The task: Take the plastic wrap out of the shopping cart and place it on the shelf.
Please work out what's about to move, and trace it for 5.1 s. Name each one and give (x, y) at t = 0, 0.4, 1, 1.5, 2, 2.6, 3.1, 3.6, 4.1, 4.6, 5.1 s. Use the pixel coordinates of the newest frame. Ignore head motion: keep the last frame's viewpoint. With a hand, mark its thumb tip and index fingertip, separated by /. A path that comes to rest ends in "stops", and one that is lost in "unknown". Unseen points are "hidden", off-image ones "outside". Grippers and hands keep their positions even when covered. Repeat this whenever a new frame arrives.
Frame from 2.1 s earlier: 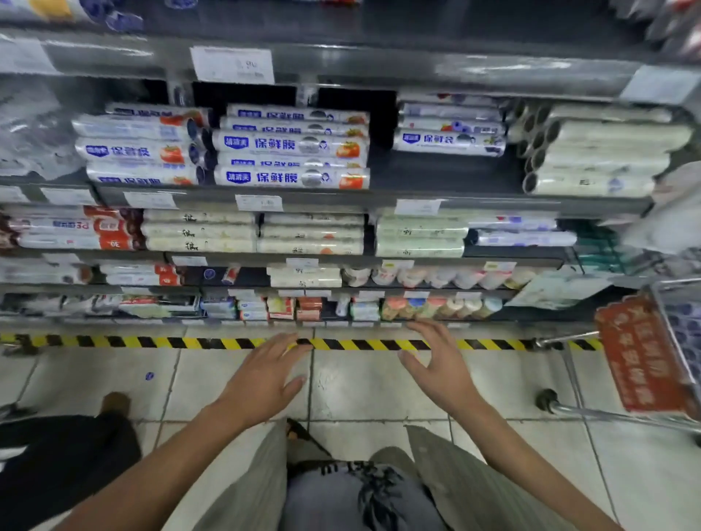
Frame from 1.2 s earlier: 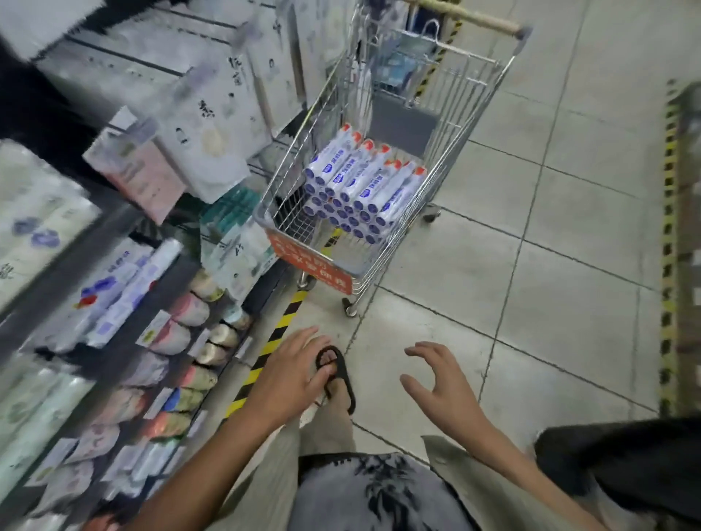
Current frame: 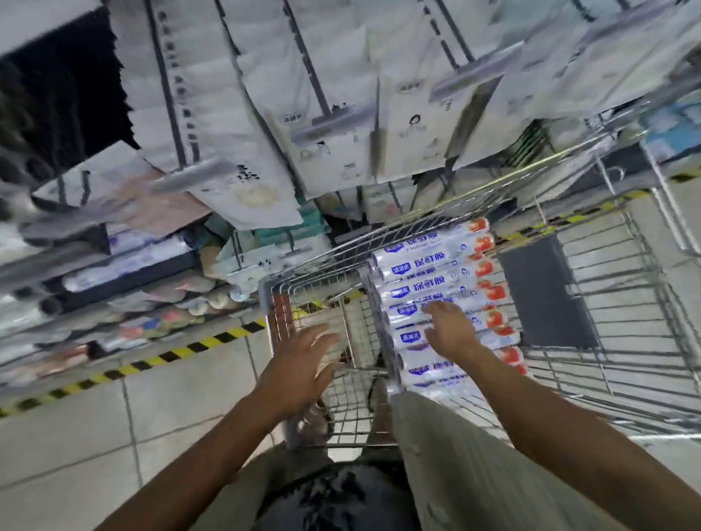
white and blue plastic wrap roll: (449, 303) (442, 304) (373, 315) (330, 348) (291, 364) outside outside outside outside outside outside
white and blue plastic wrap roll: (458, 327) (458, 327) (458, 327) (449, 328) (387, 294) outside outside outside outside outside outside
left hand: (337, 363)/(336, 336) (344, 372)/(342, 347) (377, 345)/(363, 330) (341, 367)/(322, 350) (308, 370)/(295, 351) outside outside outside outside outside outside
right hand: (431, 332)/(425, 311) (430, 317)/(420, 294) (380, 312)/(375, 315) (411, 345)/(408, 322) (383, 303)/(380, 276) outside outside outside outside outside outside

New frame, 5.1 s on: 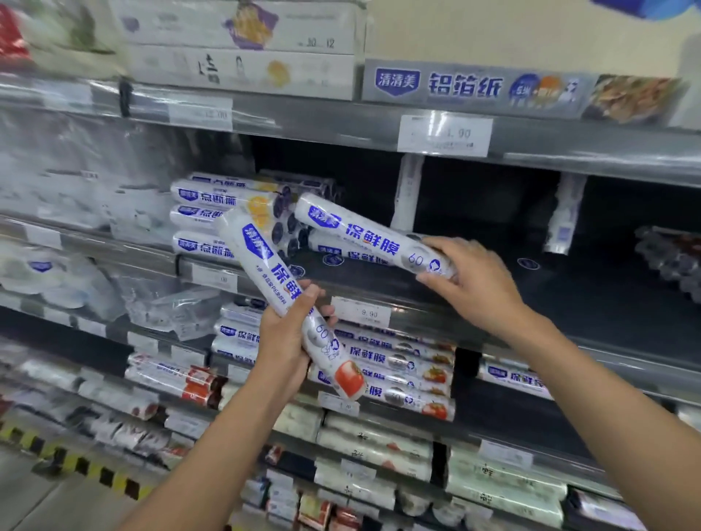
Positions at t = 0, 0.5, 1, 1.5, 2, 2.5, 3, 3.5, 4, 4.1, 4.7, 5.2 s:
white and blue plastic wrap roll: (294, 304) (274, 301) (301, 285) (358, 243) (370, 274) (368, 273) (382, 271) stops
white and blue plastic wrap roll: (375, 238) (371, 260) (372, 253) stops
left hand: (319, 292)/(311, 288) (292, 284)/(288, 287) (310, 260)/(317, 266) (333, 273)/(332, 261) (337, 301)/(336, 265) (340, 302)/(335, 264) (438, 376)/(432, 329) outside outside outside outside outside
right hand: (420, 275)/(423, 242) (404, 279)/(404, 249) (345, 299)/(348, 267) (403, 275)/(409, 242) (408, 288)/(406, 264) (407, 285)/(412, 249) (547, 374)/(545, 344) outside outside unknown

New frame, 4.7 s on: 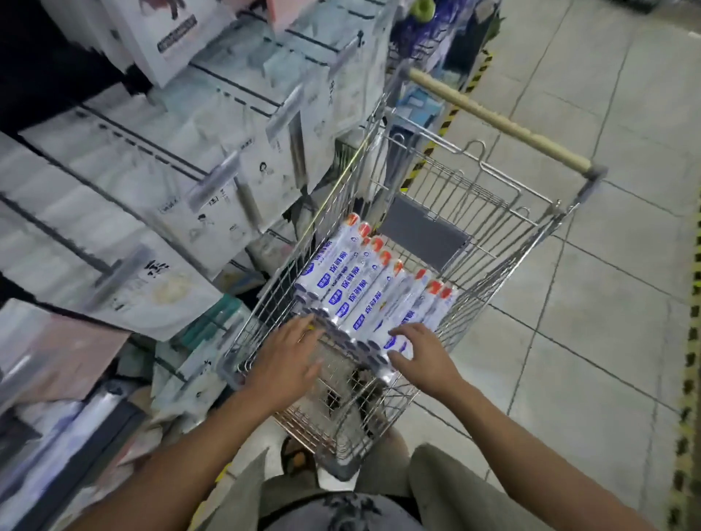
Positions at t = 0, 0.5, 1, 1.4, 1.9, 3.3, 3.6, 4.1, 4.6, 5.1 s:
white and blue plastic wrap roll: (401, 309) (399, 306) (341, 299) (315, 353) (301, 367) hidden hidden hidden hidden hidden
left hand: (321, 357)/(322, 323) (327, 335)/(313, 313) (346, 328)/(321, 311) (334, 336)/(313, 332) (320, 347)/(302, 344) unknown
right hand: (391, 353)/(391, 336) (386, 338)/(371, 326) (346, 291)/(338, 274) (365, 312)/(368, 321) (394, 333)/(379, 327) unknown

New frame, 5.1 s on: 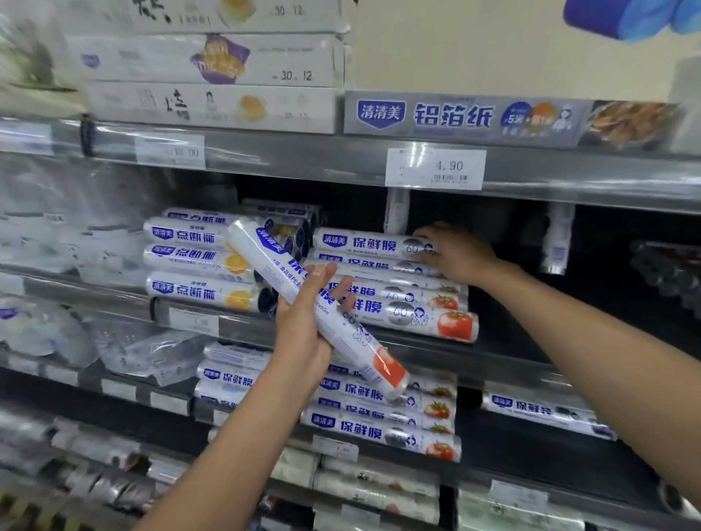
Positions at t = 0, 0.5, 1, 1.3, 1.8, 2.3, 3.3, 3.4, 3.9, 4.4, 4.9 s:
white and blue plastic wrap roll: (318, 307) (309, 299) (321, 267) (327, 236) (367, 248) (366, 250) hidden hidden hidden hidden hidden
white and blue plastic wrap roll: (383, 244) (378, 244) (370, 238) stops
left hand: (331, 272)/(325, 270) (324, 266)/(319, 267) (329, 231)/(335, 243) (334, 218)/(347, 226) (366, 305)/(367, 289) (366, 308)/(371, 287) outside outside outside outside outside
right hand: (410, 255)/(414, 238) (397, 253)/(405, 238) (353, 280)/(359, 256) (377, 265)/(374, 241) (398, 259)/(399, 238) (410, 268)/(408, 246) outside outside outside outside outside

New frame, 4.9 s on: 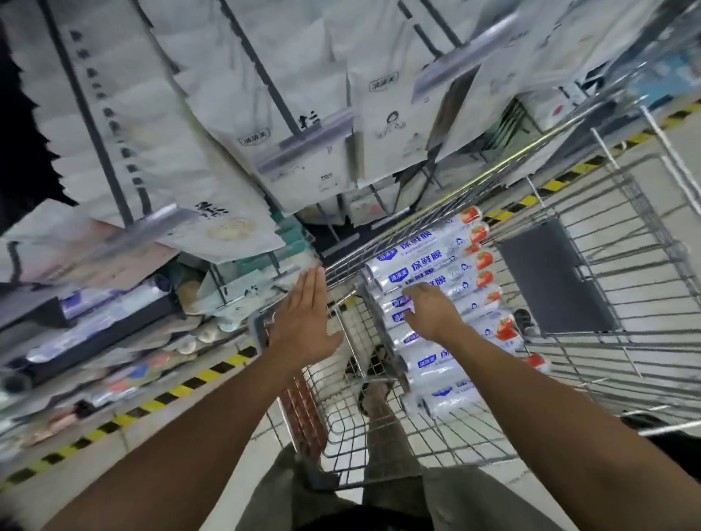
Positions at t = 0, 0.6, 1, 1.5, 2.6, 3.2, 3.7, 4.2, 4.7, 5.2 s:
white and blue plastic wrap roll: (440, 285) (431, 282) (383, 294) (350, 338) (244, 365) outside outside outside outside outside
white and blue plastic wrap roll: (466, 386) (466, 386) (466, 386) (478, 381) (254, 400) outside outside hidden hidden hidden
left hand: (347, 331)/(318, 267) (346, 320)/(316, 268) (400, 325)/(378, 292) (360, 362)/(343, 339) (227, 426)/(216, 401) outside outside unknown
right hand: (409, 314)/(406, 293) (402, 300)/(396, 276) (399, 279)/(401, 288) (477, 392)/(467, 375) (246, 362)/(255, 361) outside unknown

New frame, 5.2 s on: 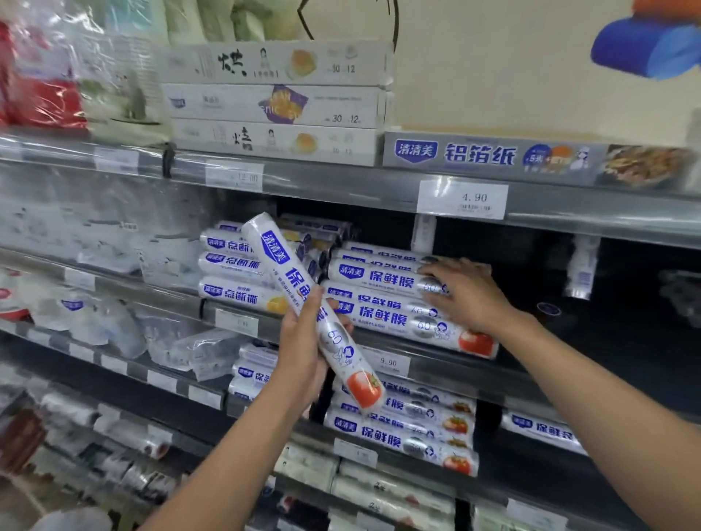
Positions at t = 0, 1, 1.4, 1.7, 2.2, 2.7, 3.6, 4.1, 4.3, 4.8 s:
white and blue plastic wrap roll: (313, 312) (400, 295) (396, 295) (397, 287) (397, 287) hidden hidden hidden hidden hidden
left hand: (323, 289)/(327, 294) (371, 355)/(373, 331) (371, 354)/(374, 329) (408, 397)/(411, 366) outside outside outside outside outside outside
right hand: (423, 292)/(419, 269) (426, 311)/(430, 281) (431, 319)/(435, 284) (504, 397)/(503, 372) outside unknown

